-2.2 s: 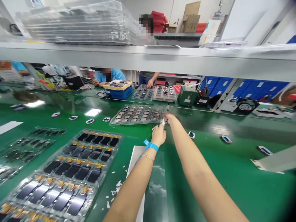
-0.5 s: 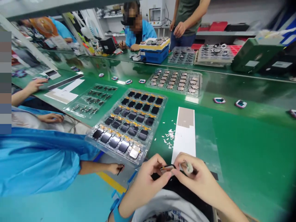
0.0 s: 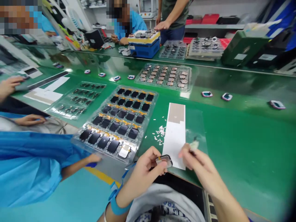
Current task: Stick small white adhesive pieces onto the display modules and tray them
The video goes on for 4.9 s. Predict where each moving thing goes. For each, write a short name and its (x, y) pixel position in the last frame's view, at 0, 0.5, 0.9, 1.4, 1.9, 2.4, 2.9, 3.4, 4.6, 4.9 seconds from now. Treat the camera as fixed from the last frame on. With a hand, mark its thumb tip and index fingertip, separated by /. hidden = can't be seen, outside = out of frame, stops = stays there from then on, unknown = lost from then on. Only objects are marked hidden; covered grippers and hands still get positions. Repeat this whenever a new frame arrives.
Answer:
black tweezers with taped handle: (193, 147) (229, 151) (226, 162) (228, 162) (238, 162) (250, 173) (243, 176) (240, 173) (241, 176) (238, 179)
small display module: (164, 162) (187, 166) hidden hidden hidden (186, 153) (187, 150) (186, 149) (185, 152) (186, 152)
left hand: (166, 160)/(159, 163) (187, 167)/(191, 168) (193, 172)/(192, 174) (195, 174)/(193, 175) (192, 167)/(193, 171) (188, 154)/(194, 149) (189, 153)/(195, 138) (188, 152)/(195, 137) (185, 153)/(195, 137) (184, 154)/(195, 136)
right hand: (184, 153)/(180, 159) (211, 151)/(212, 150) (209, 162)/(211, 159) (210, 161)/(211, 160) (222, 160)/(226, 160) (220, 162)/(230, 164) (209, 161)/(220, 162) (209, 159)/(220, 161) (211, 162)/(220, 165) (206, 164)/(217, 165)

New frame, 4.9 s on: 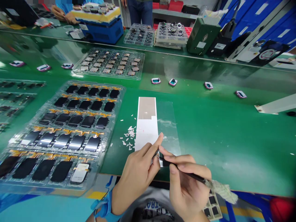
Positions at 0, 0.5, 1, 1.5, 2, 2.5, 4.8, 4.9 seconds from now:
black tweezers with taped handle: (202, 179) (202, 180) (203, 180) (213, 180) (204, 187) (205, 187) (136, 41) (143, 56)
left hand: (154, 155)/(163, 133) (155, 155)/(164, 133) (155, 155)/(164, 134) (156, 158)/(165, 140) (154, 159)/(164, 136) (154, 158)/(164, 136) unknown
right hand: (174, 165)/(182, 169) (175, 165)/(182, 169) (176, 165)/(183, 170) (182, 165)/(192, 171) (175, 169)/(182, 177) (175, 168)/(182, 175) (129, 45)/(132, 49) (138, 58)/(140, 67)

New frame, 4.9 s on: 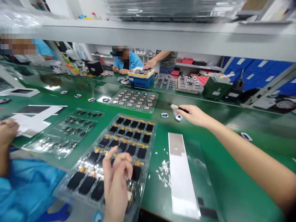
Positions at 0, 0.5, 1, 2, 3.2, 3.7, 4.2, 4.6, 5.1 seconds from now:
black tweezers with taped handle: (180, 109) (219, 217) (160, 217) (184, 191) (175, 161) (192, 169) (195, 171) stops
small display module with orange flex cable: (113, 197) (113, 197) (118, 203) (162, 202) (171, 188) (173, 183) (175, 184) (175, 180) (175, 180)
left hand: (120, 159)/(117, 149) (118, 193)/(111, 178) (129, 198)/(126, 193) (161, 200)/(159, 212) (174, 187)/(175, 187) (175, 180)/(172, 181) (177, 182)/(176, 182) (179, 178)/(177, 179) (180, 179)/(176, 177)
right hand: (177, 110)/(177, 115) (205, 221)/(193, 218) outside (172, 203)/(172, 199) (173, 167)/(177, 172) (181, 179)/(177, 184) (184, 181)/(183, 187) (182, 179)/(184, 184) (183, 176)/(184, 182)

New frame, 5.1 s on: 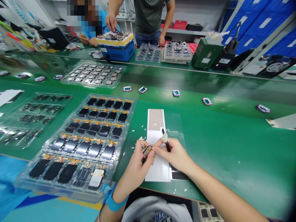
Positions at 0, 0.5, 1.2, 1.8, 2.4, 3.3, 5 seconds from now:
black tweezers with taped handle: (166, 140) (166, 137) (180, 120) (175, 121) (200, 123) (199, 150) hidden
small display module with orange flex cable: (148, 152) (148, 150) (155, 146) (160, 142) (156, 137) (161, 145) hidden
small display module with orange flex cable: (67, 173) (67, 173) (67, 173) (67, 173) (67, 173) (67, 173) (92, 163)
small pale adhesive piece: hidden hidden hidden hidden (169, 128) (163, 142) hidden
left hand: (153, 150)/(149, 149) (152, 150)/(149, 149) (157, 148)/(159, 146) (159, 143)/(165, 136) (160, 138)/(161, 138) (158, 138)/(158, 140) (95, 160)/(97, 163)
right hand: (151, 148)/(154, 153) (151, 146)/(154, 151) (174, 118)/(172, 127) (165, 121)/(169, 123) (183, 121)/(187, 123) (183, 144)/(187, 147) unknown

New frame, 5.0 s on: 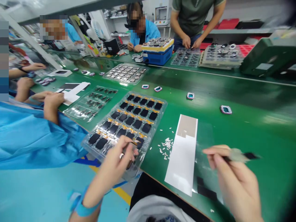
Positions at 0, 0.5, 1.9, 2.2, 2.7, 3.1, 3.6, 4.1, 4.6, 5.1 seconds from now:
black tweezers with taped handle: hidden (187, 171) (205, 148) (205, 151) (211, 132) (209, 134) (215, 136) (208, 137) (209, 137) (220, 144)
small display module with orange flex cable: (130, 147) (179, 152) (181, 150) (180, 151) (183, 148) (187, 150) (185, 148) (187, 148) (185, 145) (183, 142)
long white adhesive backing sheet: (184, 151) (184, 151) (184, 151) (184, 151) (184, 151) (184, 151) (187, 152) (184, 160) stops
left hand: (133, 145)/(133, 148) (181, 151)/(183, 154) (181, 151)/(179, 151) (181, 150)/(179, 150) (183, 149)/(187, 145) (186, 152)/(190, 148) (185, 149)/(189, 147) (187, 148)/(191, 147) (185, 145)/(187, 146) (182, 141)/(184, 145)

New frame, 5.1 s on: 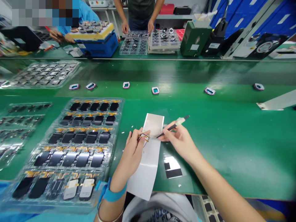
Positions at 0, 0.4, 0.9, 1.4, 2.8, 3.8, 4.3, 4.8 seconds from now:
black tweezers with taped handle: (173, 126) (168, 138) (185, 134) (177, 137) (175, 135) (176, 135) (175, 136) (188, 140)
small display module with orange flex cable: (144, 137) (143, 139) (138, 135) (143, 144) (145, 144) (145, 144) (144, 144) (133, 153)
small pale adhesive piece: (153, 136) (153, 135) (154, 135) (144, 143) (146, 142) (147, 142) (146, 142) hidden
left hand: (144, 136)/(146, 139) (142, 135)/(143, 139) (140, 133)/(141, 135) (140, 137)/(144, 139) (142, 135)/(144, 140) (143, 137)/(145, 140) (142, 136)/(143, 141) (135, 152)/(134, 155)
right hand: (161, 129)/(166, 129) (157, 135)/(161, 136) (169, 134)/(174, 133) (163, 137)/(167, 137) (164, 135)/(168, 136) (163, 135)/(168, 136) (164, 136)/(168, 137) (170, 139)/(176, 139)

